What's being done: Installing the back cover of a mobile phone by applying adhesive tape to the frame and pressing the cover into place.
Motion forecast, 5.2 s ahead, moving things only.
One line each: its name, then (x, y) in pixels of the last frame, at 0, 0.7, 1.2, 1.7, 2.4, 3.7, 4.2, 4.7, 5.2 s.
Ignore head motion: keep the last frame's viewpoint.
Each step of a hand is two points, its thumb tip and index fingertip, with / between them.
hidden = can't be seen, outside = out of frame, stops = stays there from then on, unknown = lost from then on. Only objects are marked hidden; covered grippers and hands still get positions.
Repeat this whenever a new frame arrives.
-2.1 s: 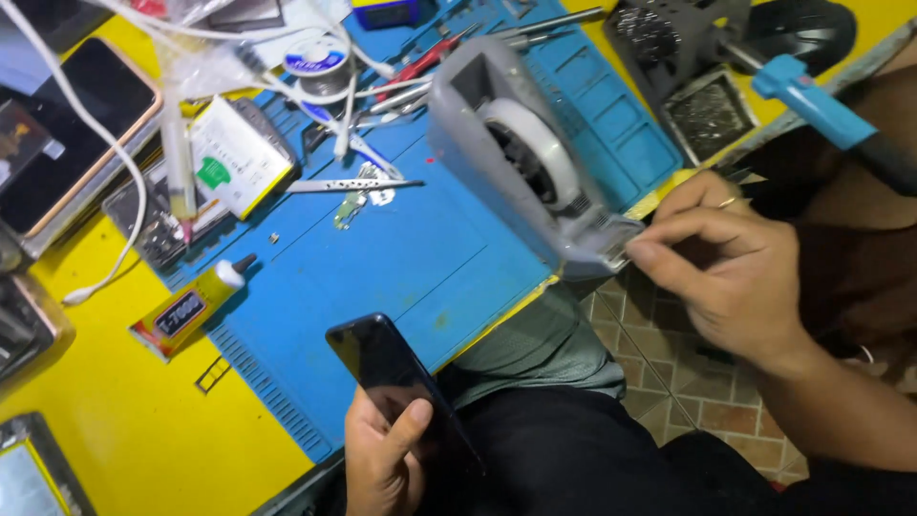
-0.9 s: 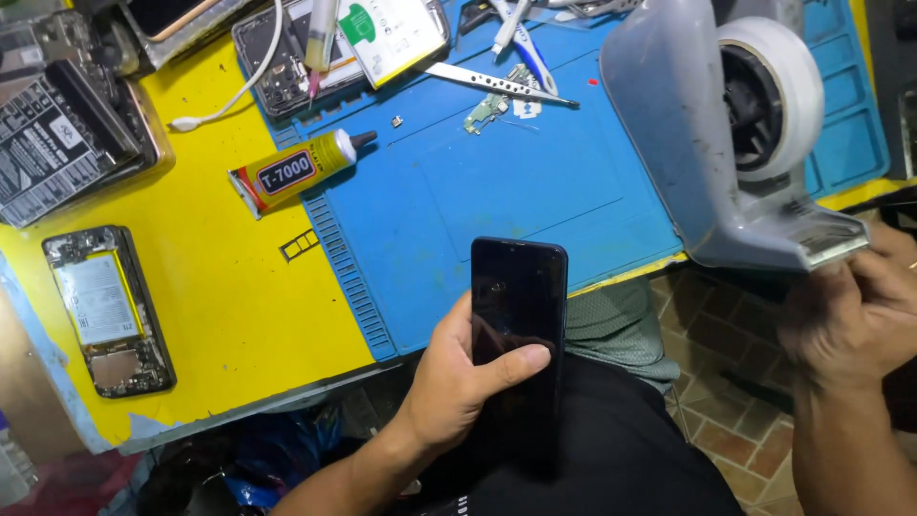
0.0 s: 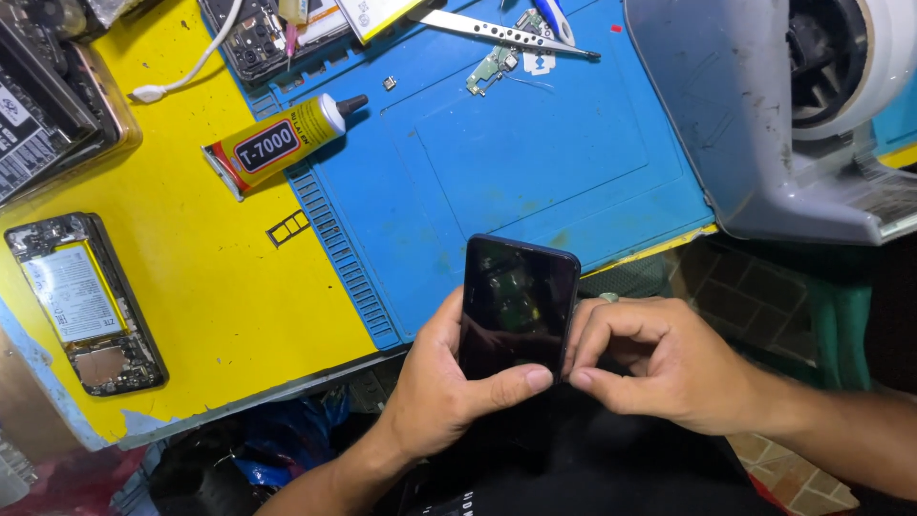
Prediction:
black smartphone: (514, 334) (511, 334) (513, 335) (510, 334) (508, 349) (496, 315) (499, 312) (502, 315) (522, 320)
piece of clear tape: hidden hidden hidden hidden hidden hidden (892, 215) (893, 241) (731, 324)
left hand: (547, 372)/(530, 300) (547, 371)/(528, 296) (544, 367)/(531, 298) (533, 347)/(525, 300) (504, 322)/(530, 313) (502, 365)/(513, 330) (501, 348)/(510, 314) (530, 360)/(514, 316) (559, 399)/(536, 341)
right hand: (573, 380)/(582, 387) (566, 380)/(582, 387) (570, 381)/(578, 387) (568, 379)/(575, 382) (529, 376)/(540, 378) (899, 234)/(875, 190) (904, 216)/outside (893, 260)/(897, 257) (867, 218)/(870, 202)

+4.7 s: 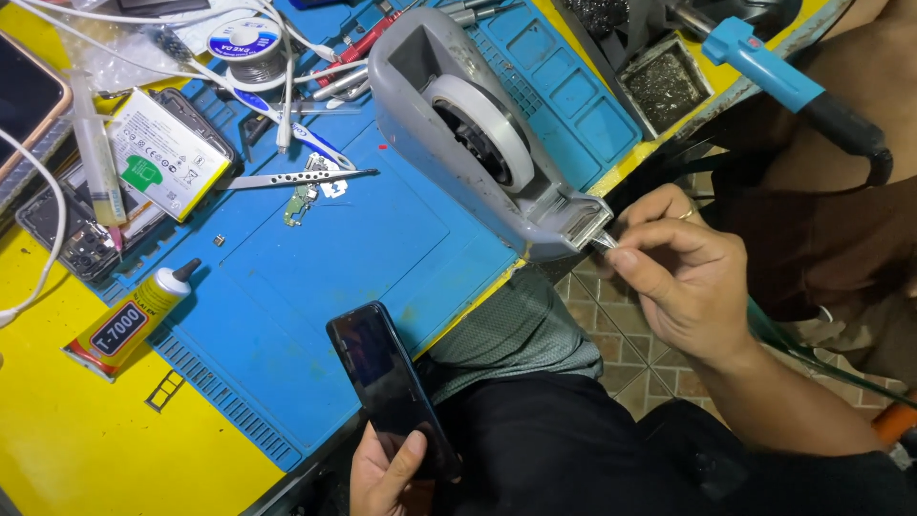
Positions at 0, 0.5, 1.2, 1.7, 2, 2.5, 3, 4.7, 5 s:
black smartphone: (393, 394) (395, 396) (391, 389) (389, 391) (390, 390) (390, 387) (392, 387) (377, 406) (415, 420)
piece of clear tape: (606, 244) (537, 342) (450, 466) (447, 469) (448, 469) (443, 467) (450, 467) hidden hidden
left hand: (422, 427)/(412, 390) (438, 456)/(418, 410) (424, 466)/(404, 402) (425, 479)/(405, 400) (427, 478)/(405, 402) (421, 465)/(406, 403) (421, 460)/(409, 400) (373, 452)/(411, 408) (371, 454)/(390, 404)
right hand: (611, 257)/(614, 253) (611, 223)/(617, 208) (459, 460)/(469, 463) (456, 461)/(471, 462) (452, 463)/(469, 462) (454, 465)/(469, 463) (454, 468)/(468, 467) (414, 416)/(399, 393) (451, 438)/(441, 404)

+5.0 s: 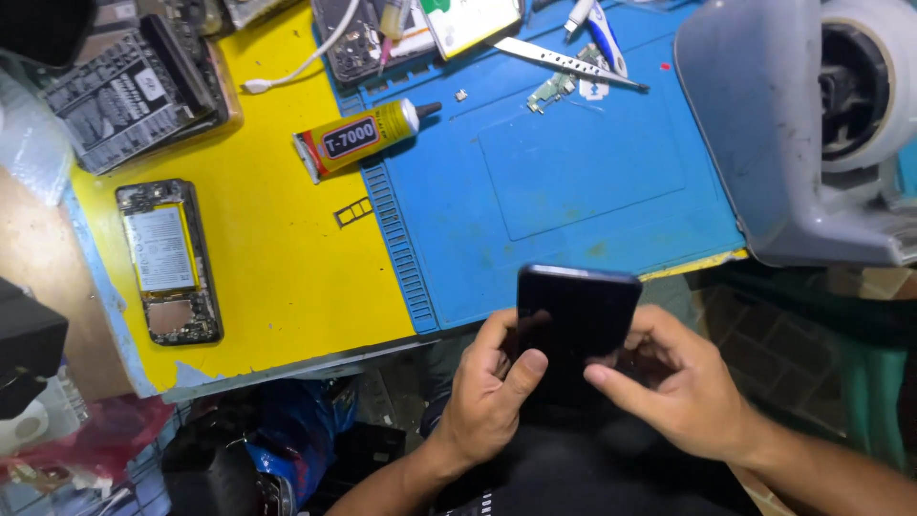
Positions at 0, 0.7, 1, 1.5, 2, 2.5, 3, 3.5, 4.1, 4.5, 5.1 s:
black smartphone: (570, 344) (586, 395) (584, 390) (570, 378) (584, 381) (607, 395) (566, 413) (557, 408) (562, 415) (555, 421) (523, 404)
piece of clear tape: hidden hidden hidden (910, 235) outside (751, 342) (619, 401) (600, 412) (599, 400) (577, 401) hidden
left hand: (538, 352)/(547, 318) (574, 363)/(576, 368) (578, 360)/(569, 369) (569, 349)/(557, 363) (584, 356)/(569, 370) (622, 368)/(607, 369) (591, 398)/(553, 400) (588, 413)/(545, 400) (584, 388)/(523, 397) (564, 409)/(557, 406) (534, 348)/(539, 414)
right hand: (591, 379)/(597, 343) (899, 273)/outside outside/(896, 205) (915, 239)/outside outside (871, 290)/(861, 289) (628, 402)/(639, 410) (606, 408)/(614, 418) (606, 405)/(613, 414) (585, 401)/(578, 408) (552, 370)/(556, 338)

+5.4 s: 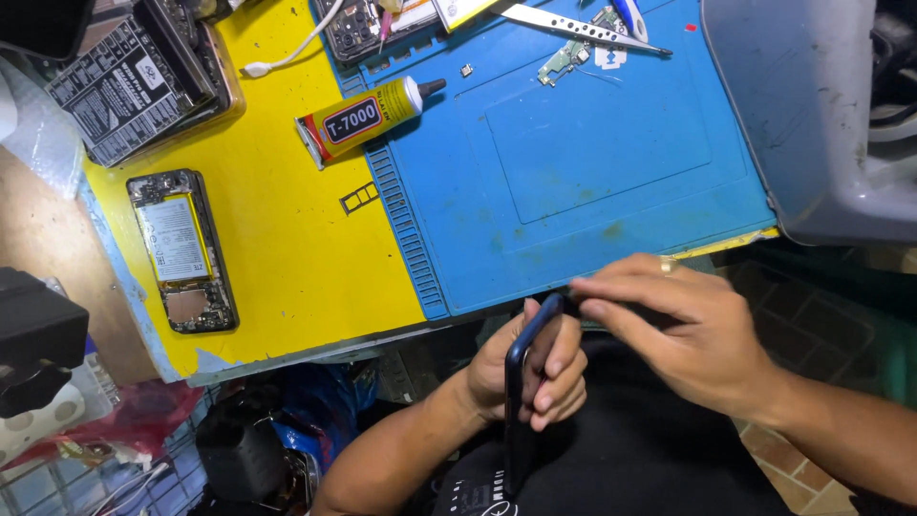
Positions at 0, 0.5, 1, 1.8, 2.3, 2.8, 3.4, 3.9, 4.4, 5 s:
black smartphone: (524, 380) (567, 369) (558, 349) (581, 356) (605, 361) (603, 365) (576, 361) (569, 359) (546, 381) (522, 384)
piece of clear tape: hidden hidden hidden outside (811, 315) (671, 366) (633, 369) (622, 362) (555, 367) hidden
left hand: (533, 304)/(552, 372) (566, 345)/(567, 323) (560, 342)/(562, 307) (601, 326)/(591, 321) (627, 326)/(604, 309) (646, 350)/(617, 330) (626, 367)/(596, 336) (615, 364)/(587, 336) (542, 373)/(575, 365) (514, 418)/(529, 364)
right hand: (591, 315)/(584, 295) outside outside outside outside (681, 373)/(684, 371) (638, 374)/(644, 374) (633, 364)/(632, 366) (558, 364)/(562, 352) (606, 386)/(602, 360)

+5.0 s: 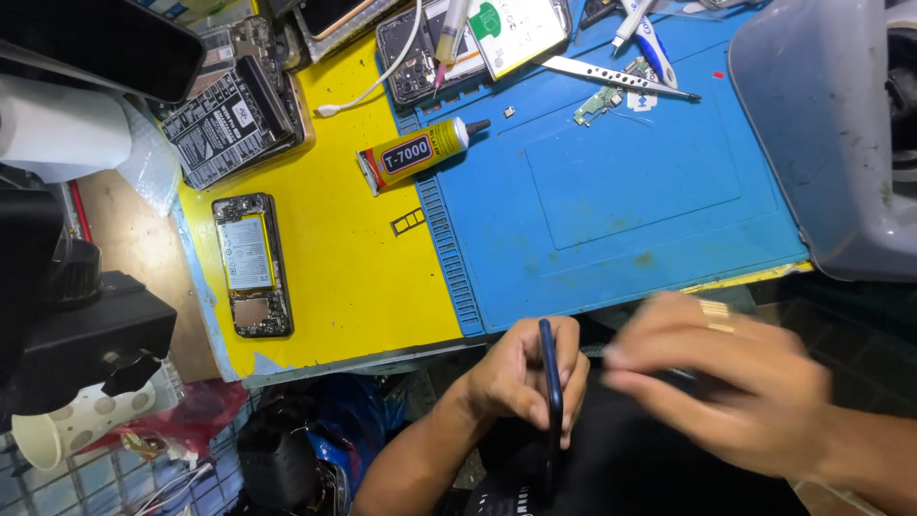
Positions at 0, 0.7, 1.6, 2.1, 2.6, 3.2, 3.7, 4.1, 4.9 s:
black smartphone: (550, 394) (546, 340) (561, 277) (565, 278) (568, 285) (584, 306) (581, 305) (581, 304) (520, 301)
piece of clear tape: hidden hidden outside outside (804, 322) (625, 349) (614, 350) (612, 344) (591, 324)
left hand: (542, 425)/(558, 376) (573, 387)/(543, 337) (589, 319)/(543, 272) (593, 322)/(545, 275) (598, 339)/(559, 286) (589, 353)/(570, 297) (591, 357)/(569, 299) (598, 345)/(567, 300) (570, 334)/(552, 300)

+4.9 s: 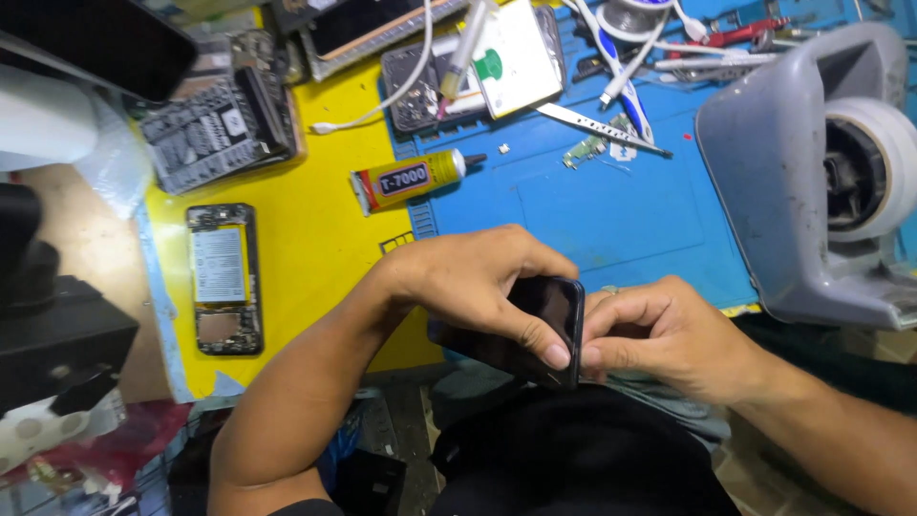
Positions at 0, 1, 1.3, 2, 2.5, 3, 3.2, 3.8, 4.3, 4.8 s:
black smartphone: (516, 330) (432, 183) (401, 136) (383, 157) (298, 133) (304, 147) (314, 157) (359, 165) (356, 166) (452, 186)
left hand: (565, 363)/(544, 330) (374, 108)/(411, 109) (273, 107)/(356, 49) (284, 133)/(385, 82) (190, 115)/(313, 64) (185, 131)/(275, 67) (198, 134)/(275, 81) (249, 124)/(320, 103) (250, 126)/(313, 93) (395, 182)/(422, 168)
right hand: (581, 357)/(579, 364) (497, 127)/(478, 160) (515, 96)/(434, 147) (499, 131)/(406, 177) (450, 174)/(469, 233) (445, 186)/(473, 236) (449, 176)/(432, 221) (457, 179)/(395, 196) (448, 190)/(406, 217) (495, 174)/(493, 154)

